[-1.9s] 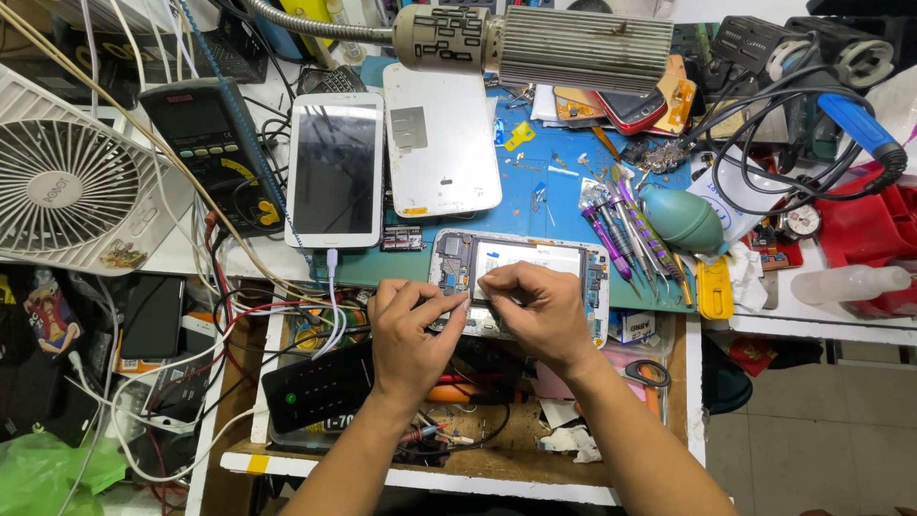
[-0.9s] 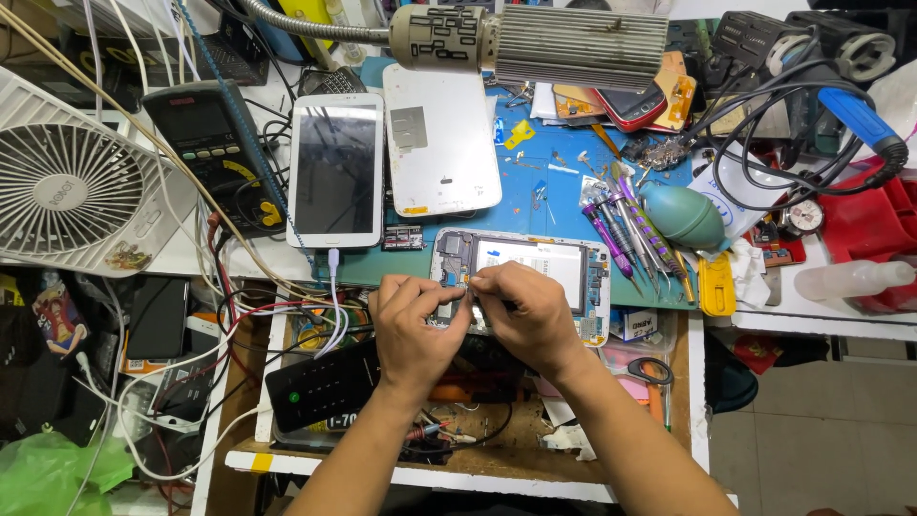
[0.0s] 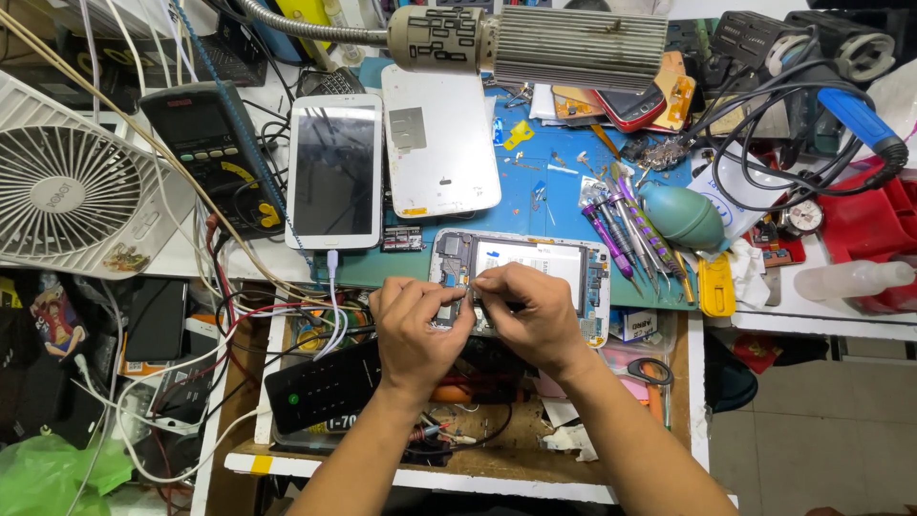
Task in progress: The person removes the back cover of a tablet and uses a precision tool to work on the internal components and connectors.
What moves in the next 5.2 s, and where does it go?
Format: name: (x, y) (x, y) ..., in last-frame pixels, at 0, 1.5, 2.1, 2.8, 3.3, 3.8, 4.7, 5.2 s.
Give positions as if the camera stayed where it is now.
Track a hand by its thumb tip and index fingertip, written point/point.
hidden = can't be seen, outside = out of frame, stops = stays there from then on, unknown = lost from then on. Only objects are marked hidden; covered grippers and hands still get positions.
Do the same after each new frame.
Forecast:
curved metal tweezers: hidden hidden hidden hidden hidden hidden (513, 296) (579, 266)
left hand: (462, 299)/(462, 298) (459, 298)/(459, 293) (458, 299)/(462, 295) (458, 301)/(462, 297) (456, 303)/(460, 295) (455, 302)/(449, 284) (519, 315)/(527, 288) (505, 317)/(511, 286)
right hand: (481, 285)/(478, 291) (488, 277)/(482, 278) (532, 250)/(526, 244) (527, 253)/(522, 245) (568, 223)/(555, 221) (671, 270)/(671, 270) (650, 383)/(657, 215) (579, 267)/(562, 250)

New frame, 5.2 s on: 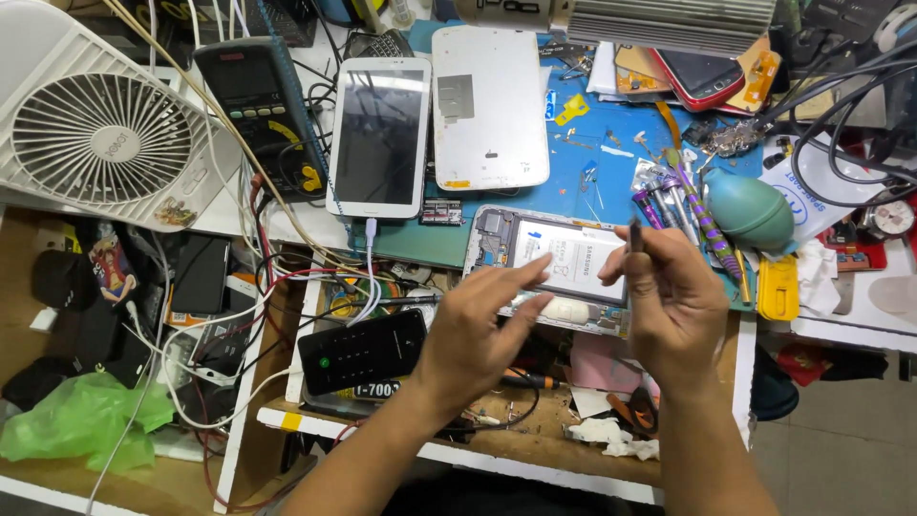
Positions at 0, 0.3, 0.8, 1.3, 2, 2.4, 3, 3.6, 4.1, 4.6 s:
curved metal tweezers: (633, 251) (561, 265) (547, 285) (543, 283) (541, 281) (542, 281) (543, 280) (554, 273) (565, 270) (546, 281)
left hand: (548, 299)/(556, 267) (481, 264)/(486, 237) (494, 277)/(493, 229) (494, 278)/(494, 226) (492, 277)/(492, 225) (492, 277)/(492, 226) (493, 276)/(491, 221) (497, 284)/(492, 224) (497, 279)/(501, 227) (501, 283)/(518, 238)
right hand: (634, 251)/(617, 232) (580, 265)/(566, 254) (565, 283)/(555, 281) (562, 283)/(553, 282) (563, 282)/(552, 282) (563, 284)/(552, 282) (565, 282)/(552, 281) (572, 278)/(562, 276) (583, 272)/(575, 271) (568, 284)/(556, 283)

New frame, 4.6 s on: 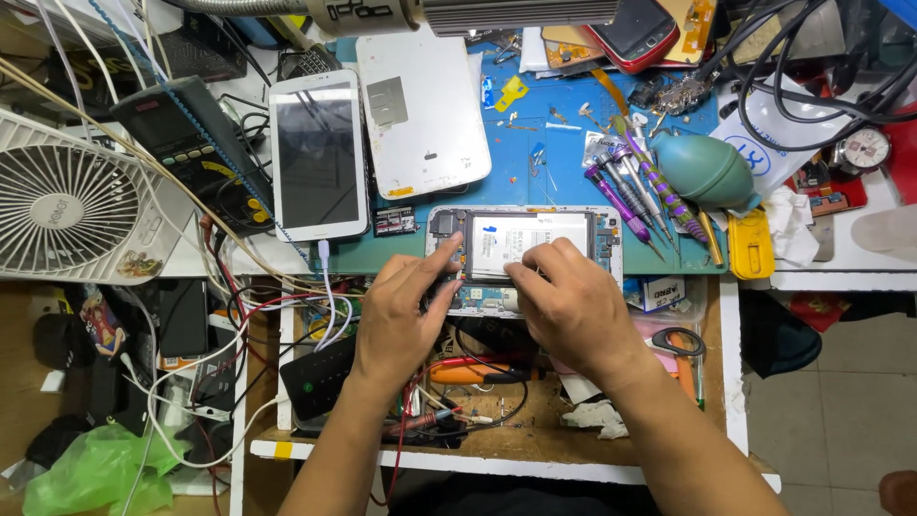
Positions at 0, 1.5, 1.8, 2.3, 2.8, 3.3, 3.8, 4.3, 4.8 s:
curved metal tweezers: (506, 275) (507, 274) (505, 275) (578, 234) (562, 244) (580, 249) stops
left hand: (456, 286)/(461, 239) (458, 280)/(464, 235) (457, 280)/(461, 233) (464, 281)/(462, 243) (460, 282)/(457, 256) (458, 281)/(457, 259) (459, 278)/(450, 250) (460, 279)/(449, 244) (460, 278)/(448, 242)
right hand: (525, 276)/(513, 277) (528, 278)/(514, 279) (524, 277)/(512, 279) (584, 238)/(582, 230) (563, 226)/(564, 224) (553, 189)/(556, 190) (530, 176)/(523, 172) (475, 259)/(473, 254) (472, 263)/(471, 260)

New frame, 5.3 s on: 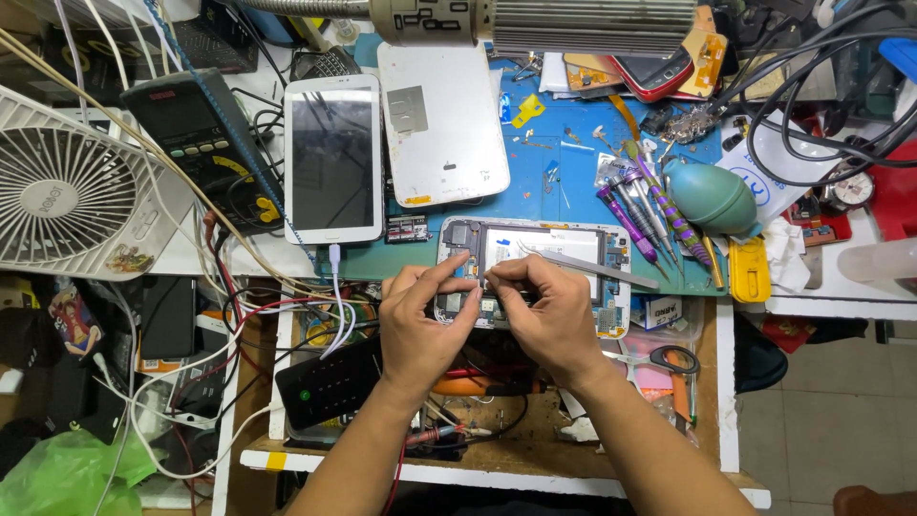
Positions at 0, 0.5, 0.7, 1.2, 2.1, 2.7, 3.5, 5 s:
left hand: (475, 291)/(469, 255) (479, 297)/(456, 233) (477, 292)/(437, 221) (474, 290)/(411, 231) (472, 287)/(415, 228) (471, 291)/(395, 224) (476, 279)/(410, 219) (474, 286)/(411, 233)
right hand: (492, 275)/(490, 272) (495, 279)/(491, 279) (495, 281)/(489, 283) (491, 279)/(488, 290) (485, 280)/(486, 294) (525, 269)/(517, 239) (519, 266)/(512, 254) (483, 278)/(487, 283)

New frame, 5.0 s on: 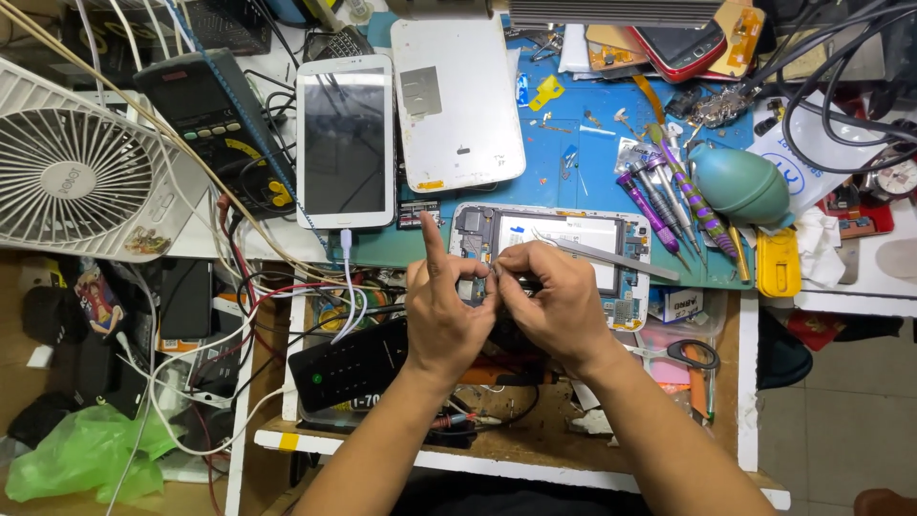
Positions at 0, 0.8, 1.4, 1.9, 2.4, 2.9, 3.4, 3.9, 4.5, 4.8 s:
left hand: (486, 273)/(422, 218) (485, 274)/(428, 220) (482, 282)/(435, 212) (481, 281)/(443, 213) (481, 281)/(448, 212) (482, 281)/(454, 212) (482, 278)/(470, 217) (481, 280)/(467, 216) stops
right hand: (495, 266)/(499, 270) (495, 266)/(502, 277) (545, 242)/(545, 244) (533, 250)/(534, 247) (532, 249)/(530, 247) (530, 248)/(523, 228) (504, 272)/(504, 273) (504, 273)/(506, 274) (585, 215)/(584, 197) (610, 209)/(602, 188)

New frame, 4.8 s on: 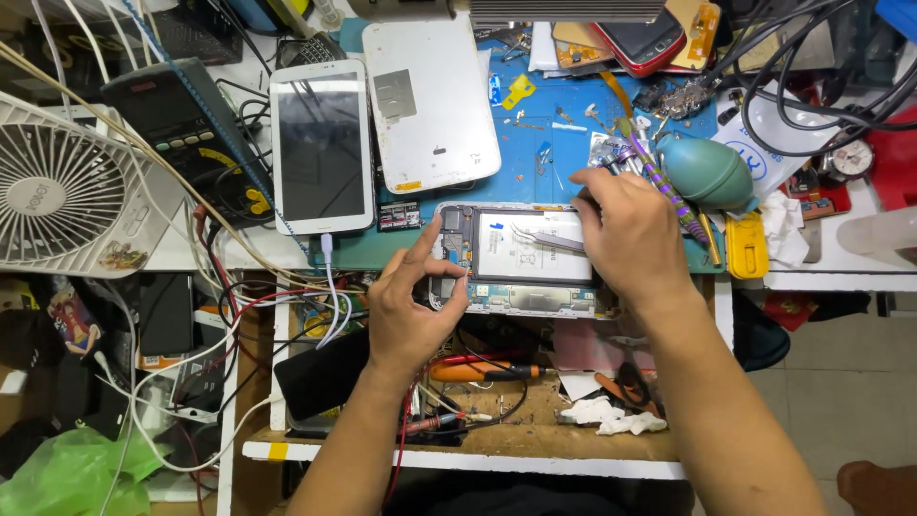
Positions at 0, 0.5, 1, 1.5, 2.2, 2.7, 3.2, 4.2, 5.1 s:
left hand: (461, 284)/(442, 219) (458, 285)/(436, 220) (457, 283)/(417, 212) (459, 283)/(416, 211) (461, 283)/(417, 211) (461, 284)/(417, 212) (466, 280)/(417, 211) (466, 277)/(396, 224) (282, 257)/(238, 237)
right hand: (585, 201)/(575, 181) (509, 238)/(498, 226) (481, 268)/(471, 271) (481, 266)/(476, 271) (481, 267)/(477, 274) (473, 271)/(470, 287) (470, 270)/(476, 287) (467, 273)/(472, 293) (539, 245)/(536, 221)

